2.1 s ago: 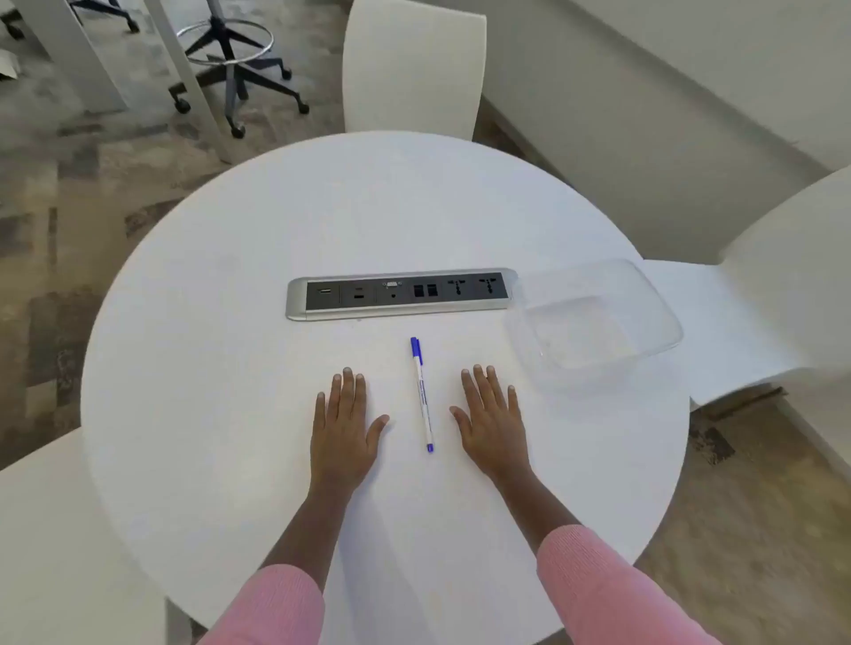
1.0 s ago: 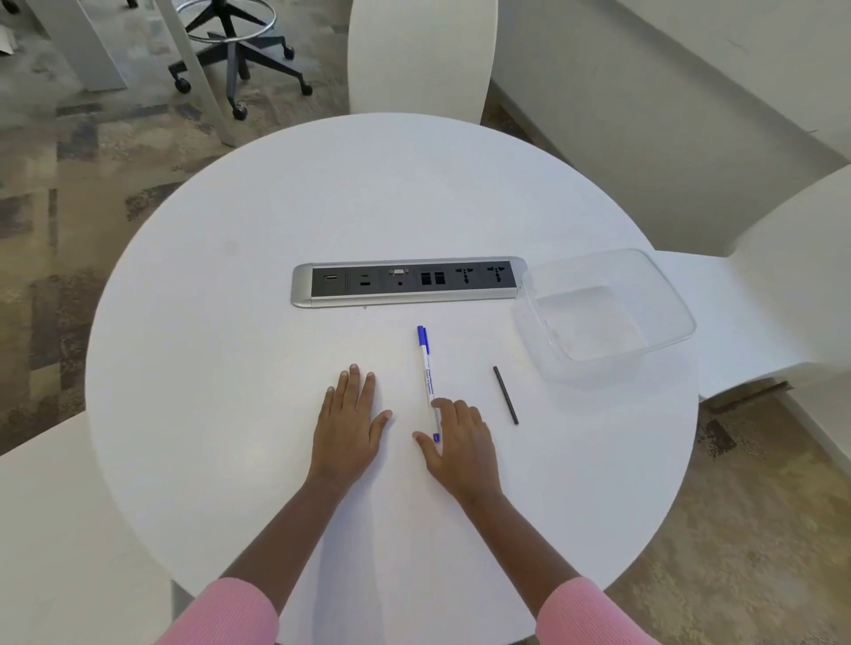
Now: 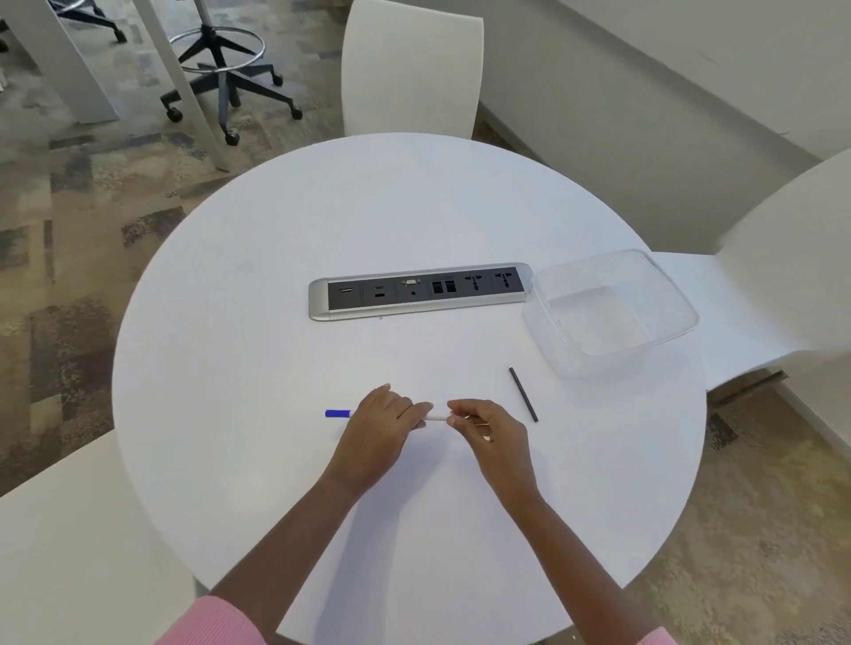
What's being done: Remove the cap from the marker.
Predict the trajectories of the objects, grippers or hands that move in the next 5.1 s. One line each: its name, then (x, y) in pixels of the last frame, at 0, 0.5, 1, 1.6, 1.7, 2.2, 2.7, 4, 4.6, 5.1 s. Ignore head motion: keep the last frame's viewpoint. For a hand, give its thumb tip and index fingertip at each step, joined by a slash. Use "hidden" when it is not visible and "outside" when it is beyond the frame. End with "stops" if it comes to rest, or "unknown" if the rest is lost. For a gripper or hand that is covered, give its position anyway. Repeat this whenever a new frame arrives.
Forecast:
white marker with blue cap: (395, 416) (393, 413) (399, 402) (405, 401) (405, 402) (413, 407) (414, 400) stops
small blue end cap: (459, 423) (459, 414) (465, 413) (473, 412) (475, 410) hidden hidden (486, 394) stops
left hand: (410, 429)/(421, 411) (413, 430)/(419, 418) (414, 419)/(427, 414) (424, 418)/(433, 415) (426, 418)/(435, 414) (434, 421)/(444, 419) (437, 410)/(445, 410) (442, 408)/(447, 404) stops
right hand: (451, 418)/(448, 407) (462, 420)/(463, 419) (470, 411)/(468, 423) (481, 409)/(472, 422) (477, 419)/(474, 417) (486, 416)/(489, 425) (485, 400)/(485, 424) (490, 401)/(485, 398) (502, 398)/(497, 413) (497, 402)/(491, 394)

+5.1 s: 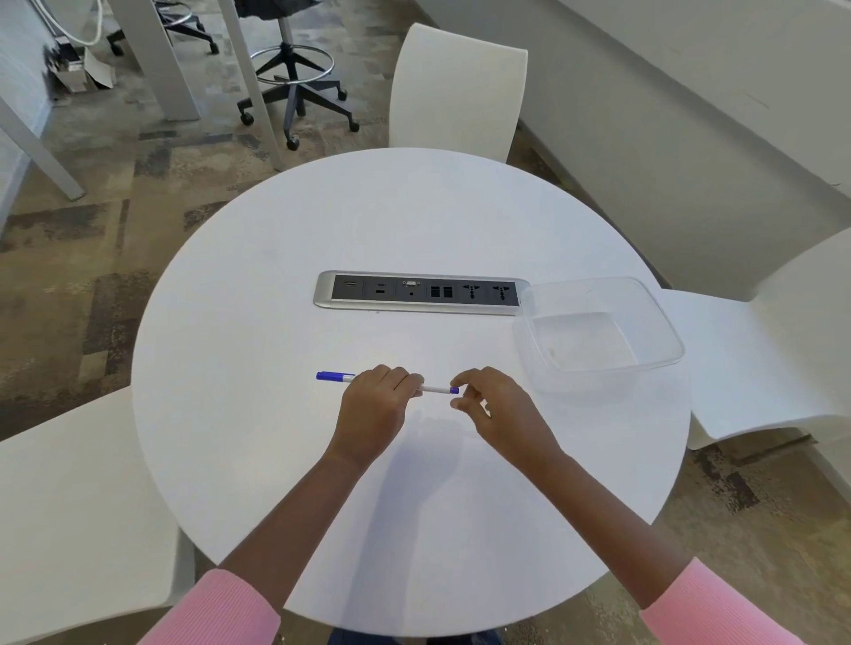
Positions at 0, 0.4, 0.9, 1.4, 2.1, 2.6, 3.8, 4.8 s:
left hand: (408, 392)/(412, 391) (410, 394)/(416, 392) (408, 391)/(419, 395) (412, 390)/(416, 389) (405, 390)/(418, 391) (402, 383)/(408, 381) (405, 379)/(412, 380) (402, 375)/(412, 379)
right hand: (455, 396)/(452, 389) (464, 399)/(469, 402) (459, 400)/(464, 421) (456, 399)/(464, 393) (454, 397)/(465, 418) (457, 386)/(457, 375) (452, 374)/(448, 398) (452, 383)/(452, 401)

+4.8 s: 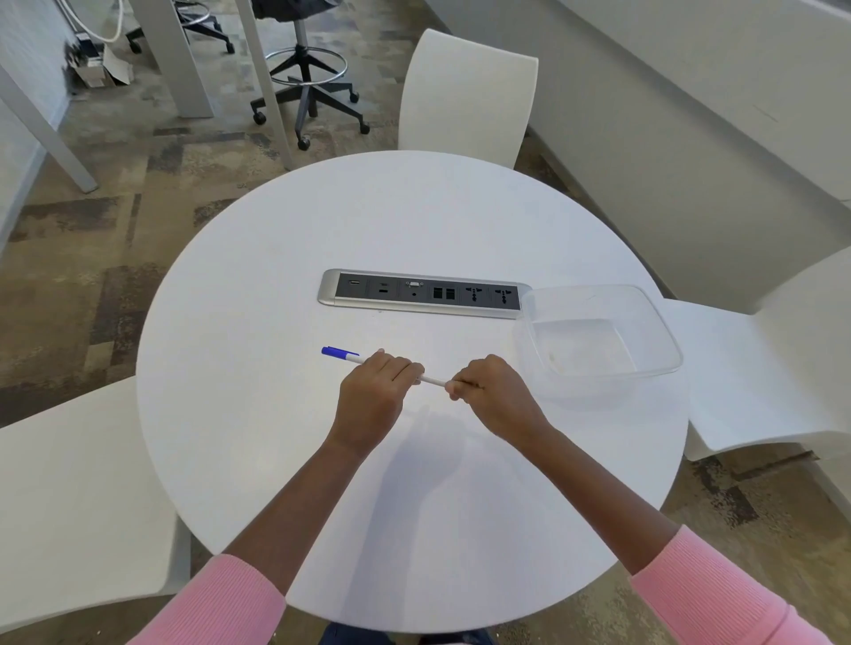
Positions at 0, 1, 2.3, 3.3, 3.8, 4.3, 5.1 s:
right hand: (450, 383)/(449, 400) (454, 378)/(459, 387) (451, 383)/(456, 413) (459, 385)/(460, 392) (457, 376)/(448, 397) (459, 392)/(469, 395) (446, 382)/(448, 373)

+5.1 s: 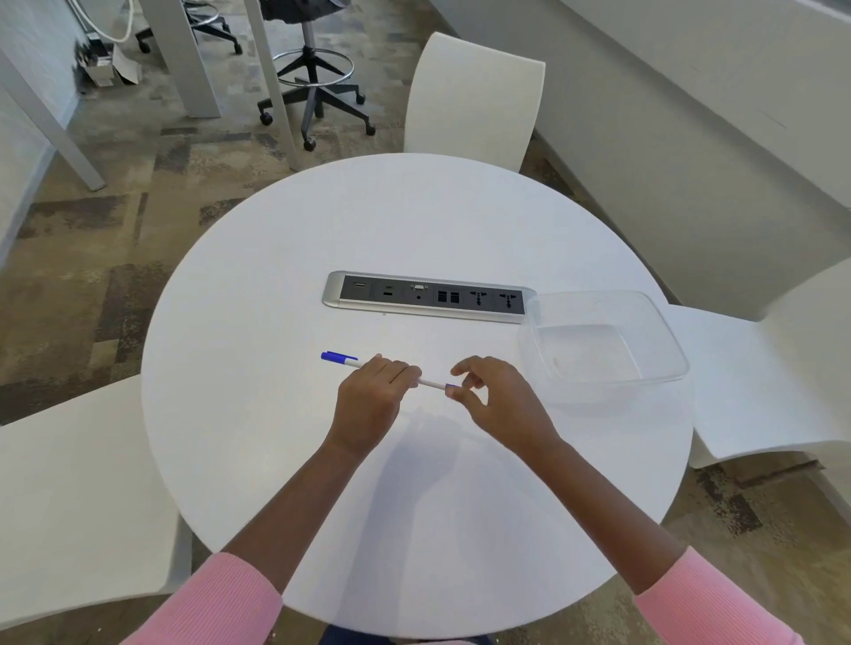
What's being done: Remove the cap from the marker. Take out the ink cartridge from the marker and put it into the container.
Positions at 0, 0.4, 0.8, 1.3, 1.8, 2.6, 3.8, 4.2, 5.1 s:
right hand: (450, 386)/(452, 377) (459, 392)/(466, 393) (455, 387)/(455, 417) (452, 399)/(463, 391) (454, 382)/(459, 414) (454, 376)/(460, 382) (449, 381)/(452, 391) (461, 371)/(462, 414) (459, 391)/(455, 397)

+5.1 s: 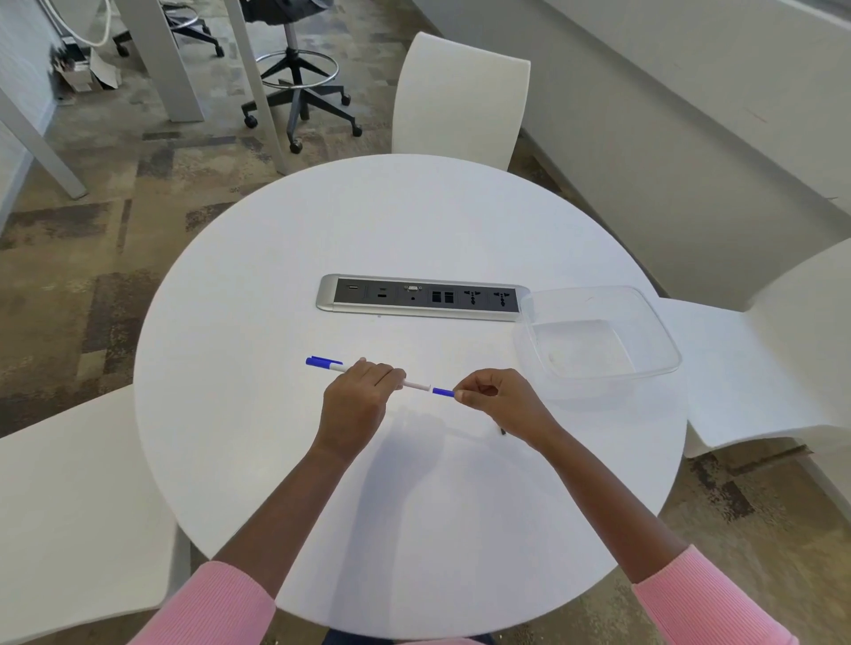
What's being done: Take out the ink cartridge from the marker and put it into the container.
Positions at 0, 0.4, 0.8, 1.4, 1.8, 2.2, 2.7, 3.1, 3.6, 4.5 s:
white marker with blue cap: (368, 375) (363, 377) (361, 381) (371, 386) (388, 386) (466, 374) (454, 403) (445, 394) (452, 401) (455, 391)
small blue end cap: (445, 392) (461, 398) (460, 404) (449, 401) (440, 399) stops
left hand: (383, 383)/(392, 385) (379, 385)/(387, 388) (376, 390)/(385, 393) (388, 401)/(395, 398) (384, 410)/(412, 398) (386, 392)/(373, 350) (378, 394)/(367, 386) (373, 406)/(365, 385) stops
right hand: (457, 392)/(454, 397) (475, 400)/(471, 407) (474, 409)/(476, 416) (440, 394)/(431, 406) (418, 408)/(411, 414) (421, 395)/(425, 395) (436, 400)/(428, 395) (426, 397)/(424, 401) (431, 401)/(429, 404) (444, 388)/(434, 392)

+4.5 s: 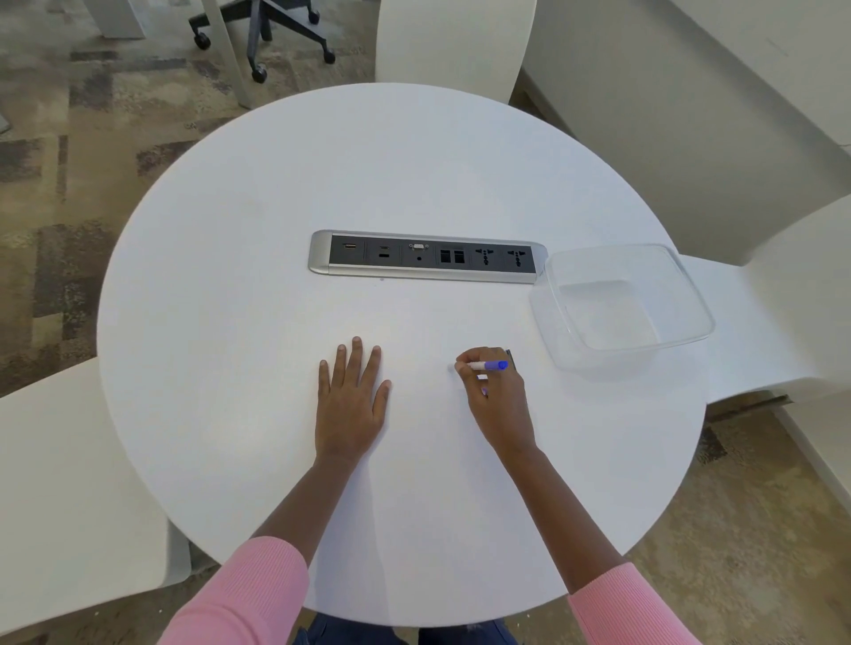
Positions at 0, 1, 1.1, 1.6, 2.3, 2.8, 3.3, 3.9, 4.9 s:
white marker with blue cap: (479, 366) (527, 289) (529, 282) (449, 366) (447, 383) stops
small blue end cap: (485, 390) (485, 390) (485, 390) (485, 390) (485, 390) (409, 531) (408, 532) hidden (476, 410)
right hand: (466, 364)/(456, 369) (509, 287)/(502, 296) (510, 280)/(503, 286) (436, 359)/(445, 355) (438, 378)/(450, 361) (392, 495)/(398, 469) (398, 509)/(396, 498) (452, 486)/(444, 483) (493, 340)/(488, 333)

